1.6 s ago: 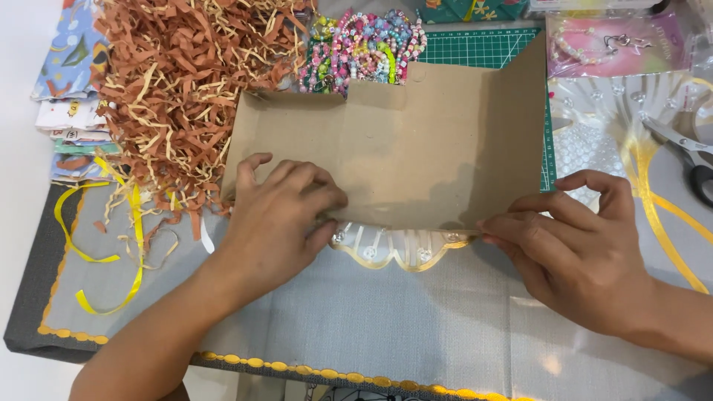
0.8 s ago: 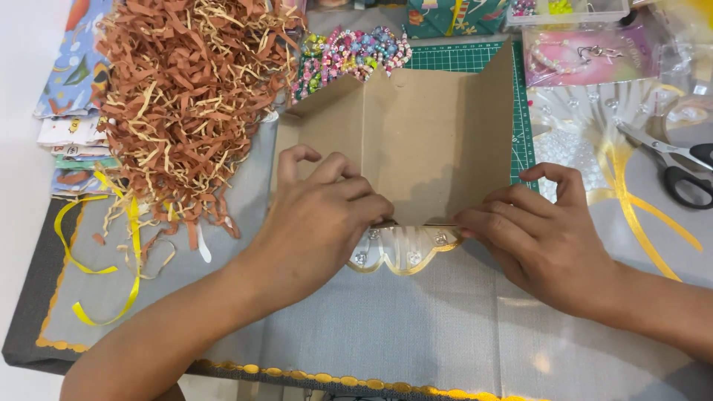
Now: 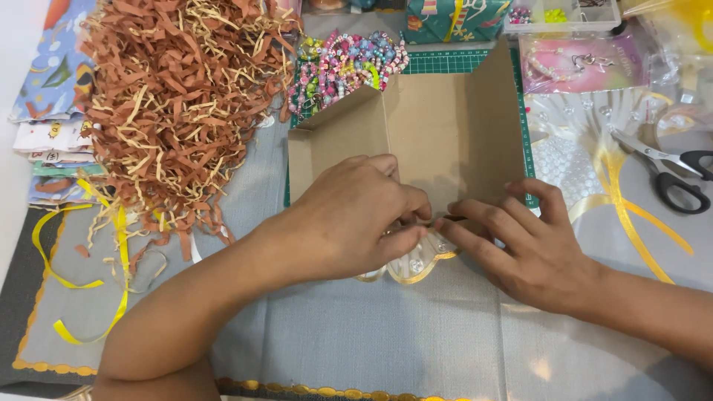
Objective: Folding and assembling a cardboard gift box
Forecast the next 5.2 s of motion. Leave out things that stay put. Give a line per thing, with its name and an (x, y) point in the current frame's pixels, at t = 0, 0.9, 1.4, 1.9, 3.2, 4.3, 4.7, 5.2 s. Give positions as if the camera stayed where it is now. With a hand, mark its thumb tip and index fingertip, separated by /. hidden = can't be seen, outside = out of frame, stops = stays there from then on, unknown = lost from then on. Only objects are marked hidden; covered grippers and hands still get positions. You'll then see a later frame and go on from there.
brown cardboard gift box: (412, 145) (437, 153) (437, 158) (439, 158) (436, 159) (433, 163) (438, 158) (399, 155)
left hand: (423, 234)/(413, 232) (438, 236)/(434, 245) (442, 239)/(437, 246) (437, 239)/(438, 242) (440, 246)/(438, 251) (442, 249)/(450, 239) (442, 236)/(425, 238) (331, 174)/(326, 196)
right hand: (465, 230)/(440, 221) (464, 254)/(460, 259) (455, 260)/(463, 269) (457, 260)/(462, 264) (452, 252)/(457, 260) (444, 239)/(475, 244) (449, 233)/(458, 228) (454, 266)/(473, 199)

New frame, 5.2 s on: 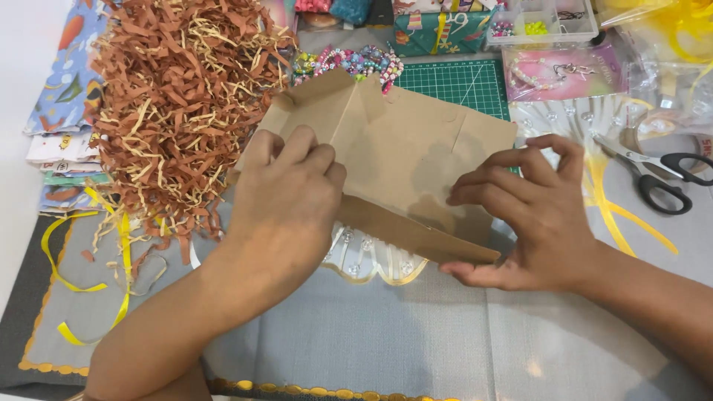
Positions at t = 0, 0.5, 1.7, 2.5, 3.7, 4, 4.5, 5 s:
brown cardboard gift box: (384, 162) (384, 153) (374, 156) (371, 154) (365, 158) (366, 157) (371, 160) (365, 163)
left hand: (322, 181)/(318, 202) (383, 248)/(386, 221) (368, 237)/(366, 243) (421, 248)/(403, 243) (425, 232)/(419, 235) (426, 233)/(421, 239) (428, 241)/(421, 243) (428, 253)/(423, 254)
right hand: (437, 266)/(455, 201) (445, 238)/(455, 220) (463, 238)/(469, 230) (435, 241)/(447, 240) (455, 268)/(444, 260) (452, 269)/(442, 260) (448, 276)/(444, 265) (443, 277)/(442, 272)

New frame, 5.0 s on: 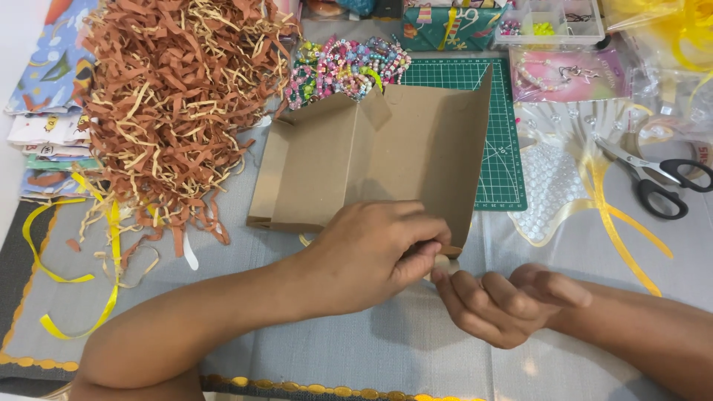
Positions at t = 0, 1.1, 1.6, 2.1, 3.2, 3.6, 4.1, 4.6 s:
brown cardboard gift box: (373, 159) (356, 165) (353, 169) (352, 174) (399, 179) (401, 162) (405, 179) (447, 180)
left hand: (436, 253)/(431, 253) (426, 244)/(417, 252) (423, 243)/(424, 246) (432, 262)/(442, 255) (357, 296)/(351, 296) (370, 245)/(404, 221) (384, 288)/(391, 293) (340, 213)/(330, 223)
right hand: (449, 277)/(447, 272) (443, 271)/(451, 285) (450, 278)/(448, 279) (449, 251)/(470, 261) (534, 118)/(531, 104) (495, 154)/(496, 123) (501, 177)/(471, 171) (479, 222)/(482, 236)

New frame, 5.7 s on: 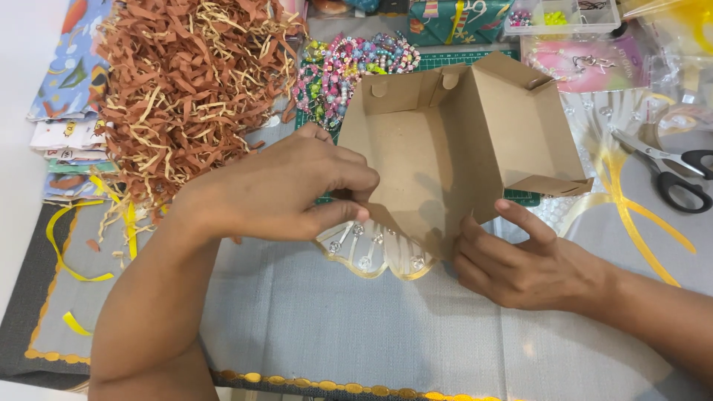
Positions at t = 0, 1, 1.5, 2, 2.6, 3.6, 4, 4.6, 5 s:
brown cardboard gift box: (457, 150) (455, 143) (449, 133) (449, 133) (453, 135) (457, 136) (458, 134) (440, 133) (435, 133)
left hand: (368, 217)/(333, 214) (409, 240)/(402, 240) (406, 216)/(405, 222) (398, 212)/(404, 225) (399, 213)/(408, 221) (411, 214)/(418, 220) (404, 211)/(415, 213) (373, 197)/(369, 210) (413, 220)/(415, 190)
right hand: (461, 257)/(476, 250) (423, 245)/(418, 240) (426, 236)/(428, 240) (439, 237)/(418, 230) (429, 241)/(419, 233) (437, 243)/(430, 241) (423, 230)/(419, 220) (446, 203)/(477, 166) (467, 198)/(462, 185)

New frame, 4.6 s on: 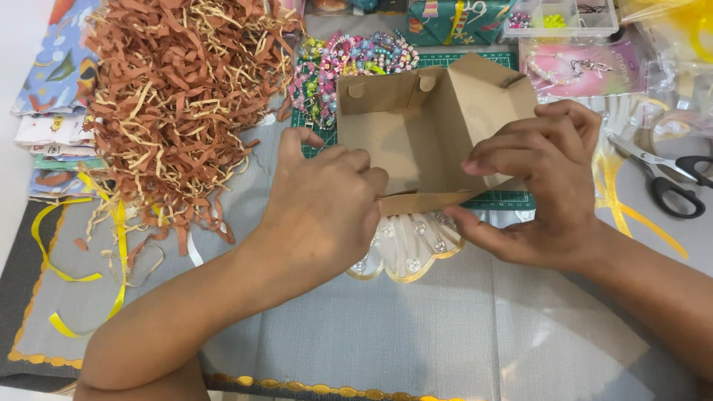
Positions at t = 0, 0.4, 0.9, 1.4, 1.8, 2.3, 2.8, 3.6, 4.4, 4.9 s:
brown cardboard gift box: (437, 134) (432, 134) (415, 133) (415, 137) (413, 135) (413, 140) (410, 135) (412, 140) (411, 139) (415, 145)
left hand: (368, 197)/(364, 210) (409, 221)/(411, 191) (436, 217)/(415, 204) (423, 212)/(431, 198) (424, 194)/(425, 193) (419, 202)/(428, 209) (414, 197)/(427, 197) (420, 201)/(418, 204) (422, 201)/(437, 201) (421, 221)/(423, 214)
right hand: (442, 204)/(474, 168) (463, 199)/(458, 186) (457, 193)/(440, 201) (450, 193)/(449, 208) (444, 197)/(432, 198) (431, 215)/(426, 210) (445, 221)/(445, 226) (452, 234)/(437, 230) (442, 224)/(443, 225) (437, 217)/(444, 218)

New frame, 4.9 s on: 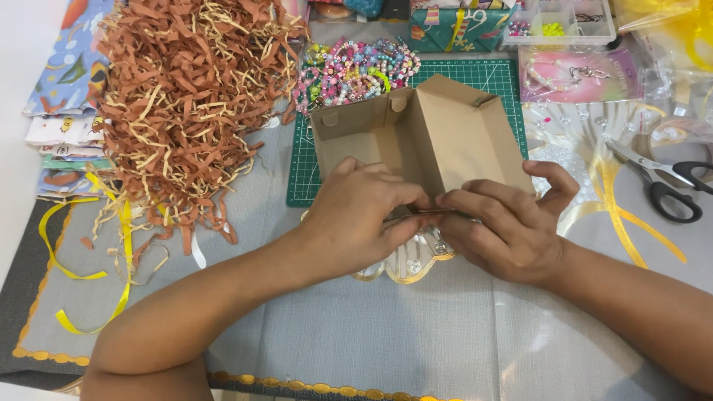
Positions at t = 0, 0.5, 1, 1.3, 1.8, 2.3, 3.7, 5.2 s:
brown cardboard gift box: (419, 148) (424, 156) (387, 199) (424, 169) (443, 140) (445, 141) (447, 168) (470, 159)
left hand: (424, 223)/(426, 216) (437, 252)/(415, 245) (328, 69)/(342, 98) (366, 97)/(385, 103) (378, 119)/(380, 93) (382, 132)/(371, 157) (374, 99)/(405, 84) (399, 26)/(399, 64)
right hand: (440, 219)/(447, 220) (475, 223)/(443, 231) (466, 228)/(446, 226) (536, 123)/(519, 115) (528, 105)/(492, 108) (500, 130)/(513, 126) (498, 150)/(514, 193) (572, 10)/(554, 26)

